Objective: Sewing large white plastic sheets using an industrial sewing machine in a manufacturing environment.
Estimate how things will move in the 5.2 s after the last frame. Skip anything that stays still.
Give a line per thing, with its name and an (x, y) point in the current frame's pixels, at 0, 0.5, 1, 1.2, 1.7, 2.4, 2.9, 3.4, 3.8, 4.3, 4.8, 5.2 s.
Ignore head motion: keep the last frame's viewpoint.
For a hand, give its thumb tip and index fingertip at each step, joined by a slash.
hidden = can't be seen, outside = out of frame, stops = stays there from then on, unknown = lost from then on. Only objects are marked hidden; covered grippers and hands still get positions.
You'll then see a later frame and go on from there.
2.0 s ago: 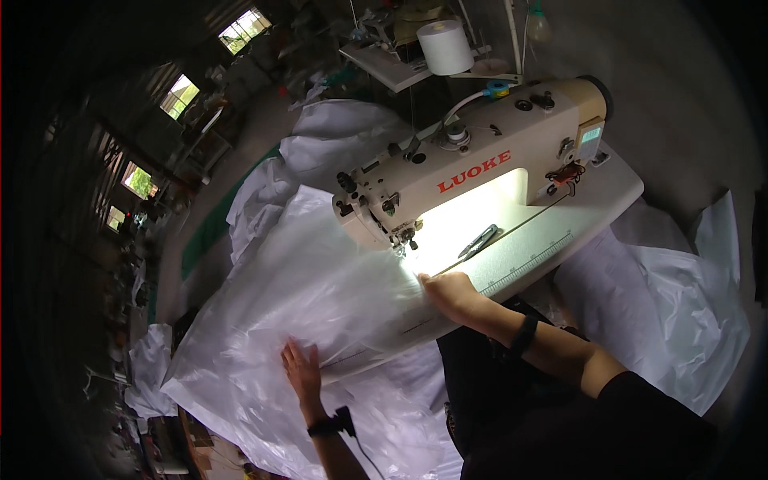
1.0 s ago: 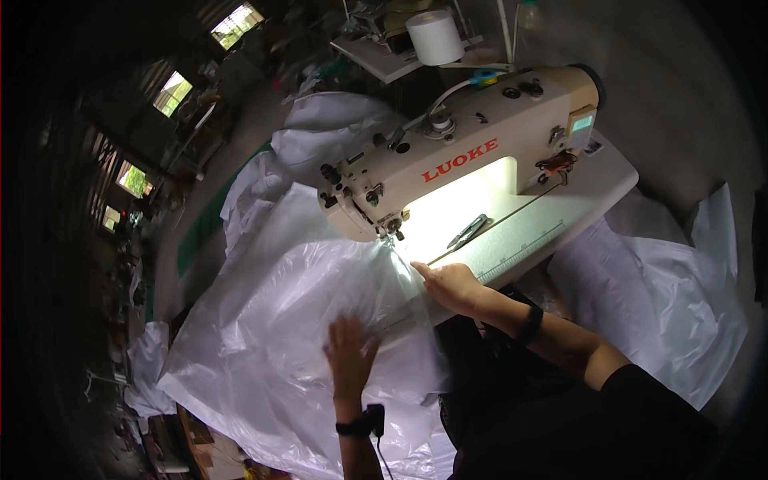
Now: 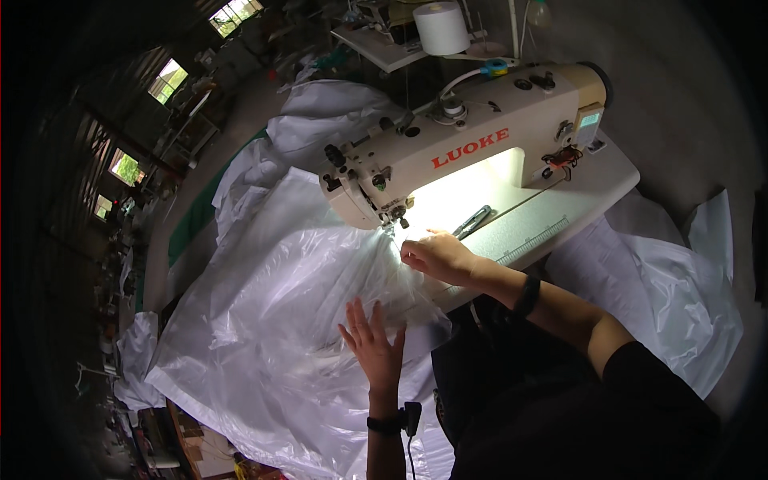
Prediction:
large translucent white plastic sheet: (292, 318) (291, 312) (290, 313) (293, 312) (290, 312) (293, 310) (290, 309) (284, 314) (282, 305) stops
left hand: (398, 327)/(378, 307) (379, 284)/(366, 272) (396, 270)/(390, 261) (414, 273)/(400, 255) (403, 269)/(398, 265) (412, 266)/(411, 263) (415, 286)/(416, 275) (399, 276)/(405, 265) (391, 264)/(397, 253) (394, 250)/(388, 250) (389, 244)/(382, 244) (384, 239)/(378, 238)
right hand: (405, 263)/(408, 258) (408, 267)/(412, 263) (411, 267)/(409, 256) (407, 259)/(413, 255) (410, 265)/(418, 246) (424, 265)/(428, 265) (429, 281)/(427, 276) (425, 270)/(417, 266) (413, 259)/(411, 256) (403, 246)/(408, 242) (414, 246)/(414, 247) (411, 240)/(410, 241)

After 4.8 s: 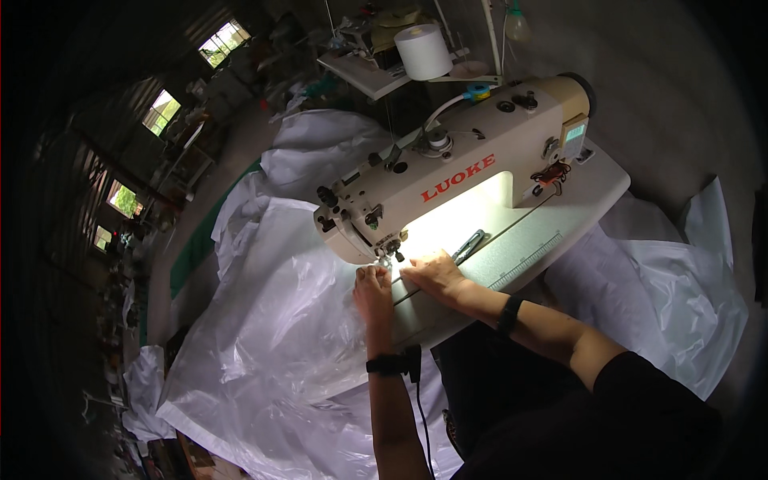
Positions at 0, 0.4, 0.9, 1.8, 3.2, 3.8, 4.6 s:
large translucent white plastic sheet: (288, 336) (287, 335) (285, 335) (289, 358) (323, 365) (365, 374) (378, 379)
left hand: (388, 273)/(381, 274) (382, 269)/(376, 268) (383, 264)/(376, 263) (264, 455)/(265, 458) (316, 367)/(291, 352) (307, 394)/(289, 382) (370, 395)/(366, 382)
right hand: (412, 274)/(412, 274) (409, 268)/(408, 269) (409, 265)/(406, 266) (370, 399)/(363, 393) (408, 396)/(391, 399) (501, 421)/(492, 419) (511, 409)/(502, 405)

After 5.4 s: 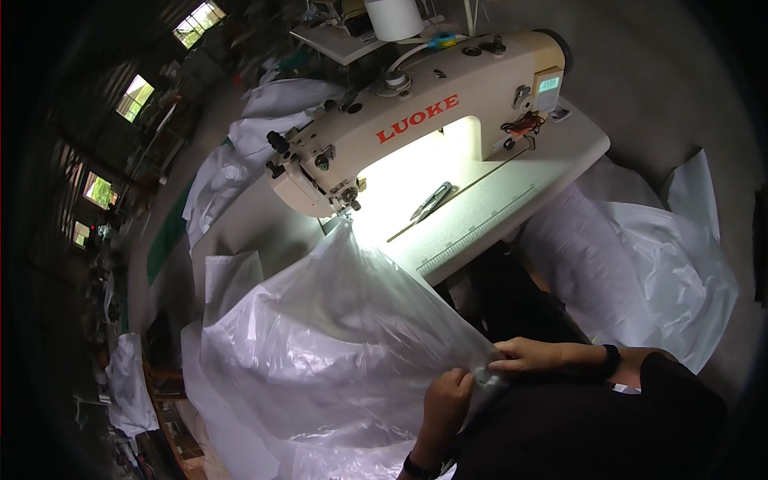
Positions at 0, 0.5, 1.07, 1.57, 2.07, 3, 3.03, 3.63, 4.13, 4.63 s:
large translucent white plastic sheet: (330, 348) (328, 349) (329, 336) (314, 325) (309, 338) (339, 346) (337, 347) (330, 343) (314, 330) (311, 326)
left hand: (468, 382)/(466, 380) (468, 371)/(468, 365) (323, 315)/(302, 297) (280, 266)/(265, 250) (317, 428)/(276, 438) (320, 447)/(311, 448) (312, 451)/(303, 452) (339, 439)/(336, 444) (266, 422)/(264, 427) (293, 422)/(283, 423)
right hand: (491, 371)/(481, 363) (477, 347)/(456, 321) (444, 348)/(420, 322) (388, 281)/(381, 260) (432, 382)/(427, 382) (500, 366)/(493, 365) (499, 369)/(492, 367) (496, 363)/(481, 334) (443, 340)/(420, 318) (436, 356)/(425, 354)

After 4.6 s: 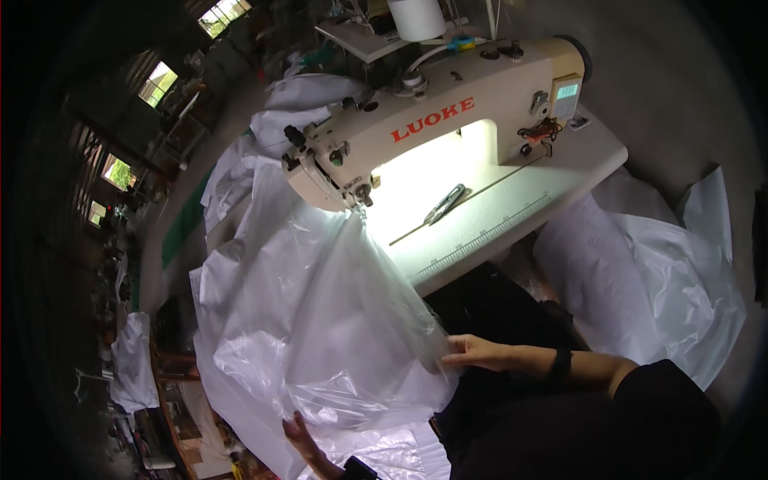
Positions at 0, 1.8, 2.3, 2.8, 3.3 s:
large translucent white plastic sheet: (318, 318) (295, 302) (290, 289) (267, 271) (275, 284)
left hand: (292, 411)/(282, 411) (206, 337)/(207, 346) (187, 296)/(186, 303) (330, 247)/(327, 229) (347, 242)/(334, 227)
right hand: (438, 357)/(428, 354) (426, 325)/(413, 294) (396, 269)/(393, 258) (366, 261)/(361, 237) (442, 225)/(440, 217)

